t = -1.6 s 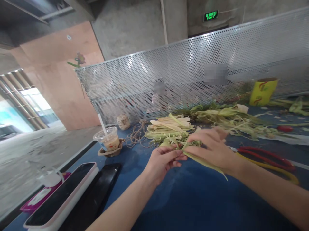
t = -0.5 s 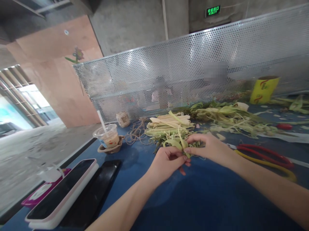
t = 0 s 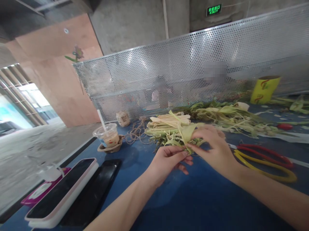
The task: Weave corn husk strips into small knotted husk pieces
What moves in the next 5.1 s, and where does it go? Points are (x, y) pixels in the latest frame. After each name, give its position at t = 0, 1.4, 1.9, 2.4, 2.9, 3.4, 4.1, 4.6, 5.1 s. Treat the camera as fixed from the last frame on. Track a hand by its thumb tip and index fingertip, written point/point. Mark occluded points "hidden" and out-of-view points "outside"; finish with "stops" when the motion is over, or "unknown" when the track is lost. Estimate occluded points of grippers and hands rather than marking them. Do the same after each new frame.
pale green knotted corn husk strips: (186, 145) (185, 165) (183, 160) (182, 158) (181, 155) (182, 155) (179, 152) (173, 145) (168, 141)
left hand: (193, 153)/(192, 156) (202, 164)/(197, 172) (195, 154)/(193, 167) (192, 154)/(185, 165) (188, 152)/(179, 163) (185, 158)/(181, 164) (188, 149)/(181, 161) (182, 140)/(175, 152) (176, 138)/(171, 144)
right hand: (190, 142)/(190, 142) (193, 160)/(187, 145) (196, 160)/(189, 157) (193, 155)/(191, 157) (195, 154)/(192, 153) (190, 156)/(191, 155) (191, 150)/(187, 144) (189, 152)/(198, 159) (190, 157)/(201, 169)

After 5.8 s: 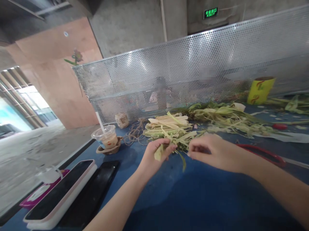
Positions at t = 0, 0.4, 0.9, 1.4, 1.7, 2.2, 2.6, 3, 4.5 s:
pale green knotted corn husk strips: (166, 148) (176, 152) (175, 146) (173, 141) (172, 141) (174, 145) (173, 144) (175, 150) (171, 141)
left hand: (178, 145)/(174, 150) (181, 154)/(183, 146) (178, 147)/(170, 139) (174, 143)/(165, 136) (184, 147)/(181, 142) (173, 140)/(175, 142) (171, 138)/(176, 142) unknown
right hand: (189, 153)/(196, 161) (182, 150)/(181, 142) (181, 149)/(181, 132) (183, 142)/(185, 145) (181, 141)/(180, 143) (183, 139)/(180, 143) (188, 133)/(185, 136) (178, 149)/(179, 144) (179, 146)/(179, 136)

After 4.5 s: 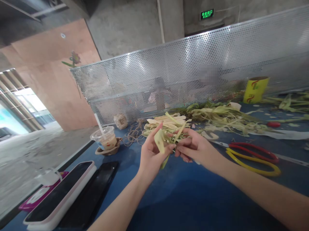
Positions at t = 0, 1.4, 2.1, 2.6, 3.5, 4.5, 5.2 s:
pale green knotted corn husk strips: (168, 141) (173, 143) (173, 144) (173, 143) (170, 145) (170, 143) (172, 148)
left hand: (175, 145)/(163, 125) (178, 147)/(164, 127) (177, 150)/(147, 124) (180, 150)/(145, 125) (166, 139)/(168, 136) (178, 150)/(171, 143) (179, 149)/(177, 155)
right hand: (176, 146)/(177, 135) (182, 138)/(179, 140) (175, 153)/(173, 151) (177, 145)/(177, 146) (176, 148)/(180, 154) (177, 145)/(177, 138) (181, 150)/(180, 142)

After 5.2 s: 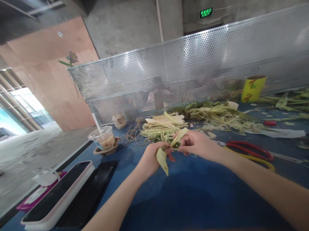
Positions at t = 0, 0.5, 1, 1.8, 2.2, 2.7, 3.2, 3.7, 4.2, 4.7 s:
pale green knotted corn husk strips: (169, 147) (169, 148) (164, 147) (168, 145) (168, 145) (168, 146) (170, 144) (165, 148) (171, 154) (183, 163)
left hand: (177, 148)/(175, 154) (178, 150)/(176, 155) (169, 139)/(170, 141) (174, 146)/(171, 143) (174, 147)/(169, 143) (176, 149)/(172, 146) (175, 145)/(178, 149) (169, 140)/(174, 147) (186, 158)/(188, 162) (185, 160)/(186, 170)
right hand: (178, 149)/(178, 141) (178, 140)/(177, 143) (181, 138)/(184, 120) (175, 143)/(177, 145) (174, 144)/(177, 135) (175, 149)/(178, 152) (176, 146)/(179, 143) (179, 155)/(169, 151) (176, 155)/(164, 141) (185, 159)/(172, 159)

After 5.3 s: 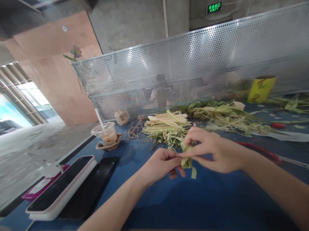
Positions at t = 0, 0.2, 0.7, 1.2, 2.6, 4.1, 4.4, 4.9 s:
pale green knotted corn husk strips: (186, 161) (186, 160) (185, 158) (182, 158) (173, 142) stops
left hand: (187, 158)/(184, 169) (187, 157)/(186, 168) (184, 155)/(180, 168) (179, 160)/(180, 170) (175, 146)/(175, 153) (178, 144)/(174, 150) (175, 139)/(176, 148) (174, 148)/(173, 150)
right hand: (192, 155)/(181, 160) (189, 157)/(184, 159) (186, 155)/(189, 159) (185, 166)/(185, 171) (180, 149)/(187, 162) (187, 150)/(195, 155) (184, 149)/(190, 153) (185, 148)/(189, 152)

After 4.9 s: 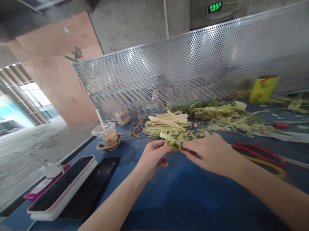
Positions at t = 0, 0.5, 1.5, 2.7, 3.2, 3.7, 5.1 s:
pale green knotted corn husk strips: (176, 142) (175, 143) (175, 141) (176, 137) (181, 147) (190, 165) (189, 164)
left hand: (175, 148)/(174, 151) (177, 150)/(175, 150) (179, 149)/(177, 150) (187, 157)/(182, 142) (185, 152)/(184, 154) (190, 164)/(191, 166) (193, 173)/(189, 171)
right hand: (185, 149)/(190, 153) (187, 149)/(188, 152) (185, 149)/(186, 144) (185, 142)/(185, 144) (188, 146)/(186, 148) (191, 153)/(184, 157) (189, 162)/(183, 163)

